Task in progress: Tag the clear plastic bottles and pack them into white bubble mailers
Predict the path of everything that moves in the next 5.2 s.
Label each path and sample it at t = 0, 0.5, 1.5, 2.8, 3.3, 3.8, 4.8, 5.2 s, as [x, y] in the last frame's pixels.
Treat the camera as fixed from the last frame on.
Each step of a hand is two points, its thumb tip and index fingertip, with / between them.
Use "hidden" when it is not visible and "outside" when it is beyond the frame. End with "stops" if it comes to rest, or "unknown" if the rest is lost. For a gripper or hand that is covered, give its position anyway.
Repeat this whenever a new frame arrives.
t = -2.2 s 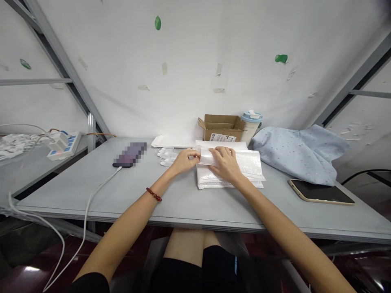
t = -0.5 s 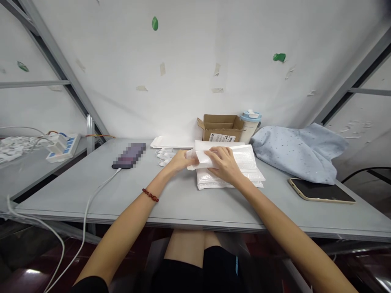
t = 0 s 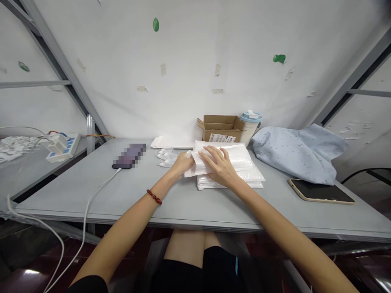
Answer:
white bubble mailer: [221, 160] [225, 157] [238, 158] [226, 162] stops
white bubble mailer: [176, 142] [176, 142] [176, 142] [176, 142] [176, 142] [180, 142] [180, 136] [189, 143]
left hand: [200, 159]/[199, 160] [195, 148]/[195, 155] [206, 156]/[202, 160] [182, 149]/[183, 152] [180, 146]/[182, 146] [178, 142]/[180, 143] [178, 140]/[180, 140] [202, 155]/[206, 153]
right hand: [210, 165]/[200, 154] [216, 160]/[203, 154] [220, 151]/[215, 144] [209, 161]/[206, 157] [208, 161]/[206, 157] [208, 161]/[206, 158] [209, 160]/[206, 155] [215, 157]/[206, 149]

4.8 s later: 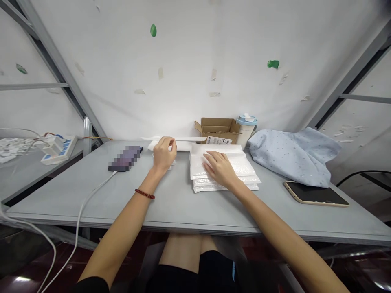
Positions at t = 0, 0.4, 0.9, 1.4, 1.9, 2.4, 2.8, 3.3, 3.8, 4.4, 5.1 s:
white bubble mailer: [174, 139] [183, 146] [203, 149] [207, 151] [216, 154] [226, 162] [227, 167] [222, 162] stops
small clear plastic bottle: hidden hidden hidden hidden hidden [162, 155] [162, 155] [162, 155] [162, 155] [165, 154] [184, 152]
left hand: [174, 142]/[176, 143] [197, 158]/[202, 156] [202, 161]/[205, 161] [179, 145]/[177, 141] [191, 156]/[190, 155] [201, 161]/[196, 164] [201, 159]/[193, 165] [184, 154]/[181, 159] [159, 161]/[155, 159] [166, 153]/[164, 152] [183, 151]/[181, 151]
right hand: [205, 163]/[202, 157] [211, 160]/[202, 151] [213, 160]/[206, 152] [216, 160]/[205, 152] [214, 162]/[204, 151] [204, 171]/[200, 150] [202, 171]/[203, 148] [203, 168]/[205, 150] stops

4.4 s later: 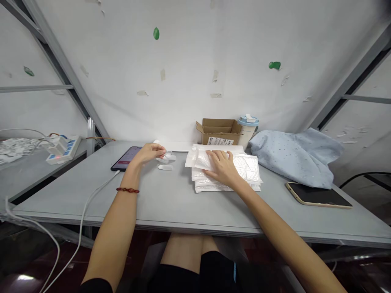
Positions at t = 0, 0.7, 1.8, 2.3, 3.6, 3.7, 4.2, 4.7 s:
small clear plastic bottle: [167, 155] [186, 152] hidden hidden hidden hidden hidden hidden
small clear plastic bottle: [166, 168] [166, 168] [166, 168] [163, 166] [191, 158] [192, 158] [194, 158] hidden
left hand: [169, 153]/[166, 153] [185, 152]/[183, 152] [169, 160]/[168, 160] [158, 171]/[159, 169] [195, 161]/[198, 159] [195, 160]/[199, 158] [192, 159]/[193, 159] [195, 162]/[196, 163]

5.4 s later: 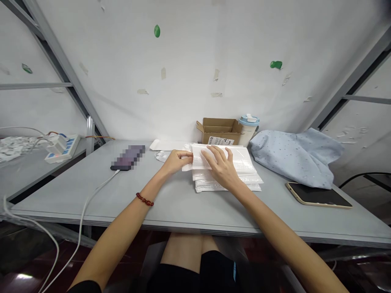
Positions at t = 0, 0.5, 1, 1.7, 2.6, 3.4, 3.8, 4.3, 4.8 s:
white bubble mailer: [220, 159] [221, 158] [225, 157] [228, 156] [224, 160] stops
white bubble mailer: [174, 144] [174, 144] [174, 144] [174, 144] [174, 144] [174, 144] [180, 143] [176, 133] [184, 136]
left hand: [197, 159]/[199, 158] [192, 150]/[192, 149] [191, 148]/[189, 145] [199, 159]/[204, 160] [200, 158]/[199, 156] [180, 151]/[182, 149] [178, 148]/[180, 149] [168, 135]/[170, 135] [183, 141]/[187, 141]
right hand: [214, 162]/[203, 153] [210, 162]/[203, 158] [212, 160]/[204, 160] [213, 159]/[204, 157] [204, 164]/[204, 154] stops

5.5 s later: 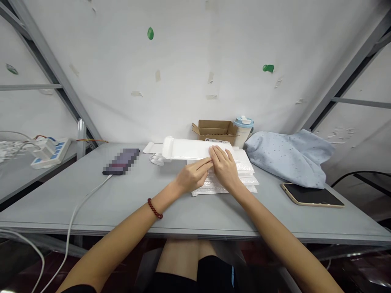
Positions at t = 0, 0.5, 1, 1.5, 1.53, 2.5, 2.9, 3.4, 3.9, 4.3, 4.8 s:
white bubble mailer: [199, 150] [201, 148] [208, 150] [221, 156] [221, 156] [223, 164] [222, 163] [223, 167] stops
small clear plastic bottle: [157, 162] [157, 162] [157, 162] [157, 162] [157, 162] [157, 162] [157, 162] [162, 159] [164, 159] [181, 152] [184, 149]
left hand: [204, 169]/[216, 165] [176, 143]/[178, 139] [181, 148]/[181, 148] [197, 157]/[195, 154] [197, 157]/[195, 155] [197, 158]/[194, 159] [193, 157]/[187, 163] [160, 164]/[163, 162] [167, 162]/[168, 158] [178, 147]/[177, 145] [178, 147]/[175, 144]
right hand: [215, 159]/[209, 148] [218, 158]/[210, 148] [219, 159]/[209, 149] [200, 172]/[200, 151] [199, 174]/[200, 151] [204, 173]/[202, 151] [204, 171]/[204, 152] [204, 166]/[206, 152] stops

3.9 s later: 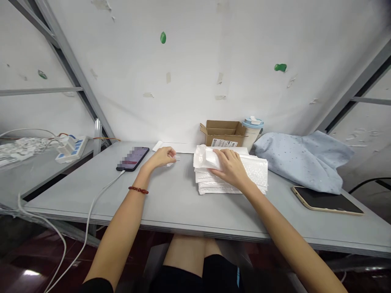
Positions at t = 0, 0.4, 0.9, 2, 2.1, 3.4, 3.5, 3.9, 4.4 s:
small clear plastic bottle: [173, 158] [190, 151] [193, 149] [199, 153] [202, 155] hidden hidden hidden hidden
left hand: [176, 161]/[176, 157] [187, 147]/[185, 144] [187, 146]/[184, 144] [199, 152]/[197, 153] [202, 155]/[201, 155] [197, 165]/[202, 171] [198, 163]/[204, 169] [174, 153]/[180, 151] [176, 160]/[181, 154]

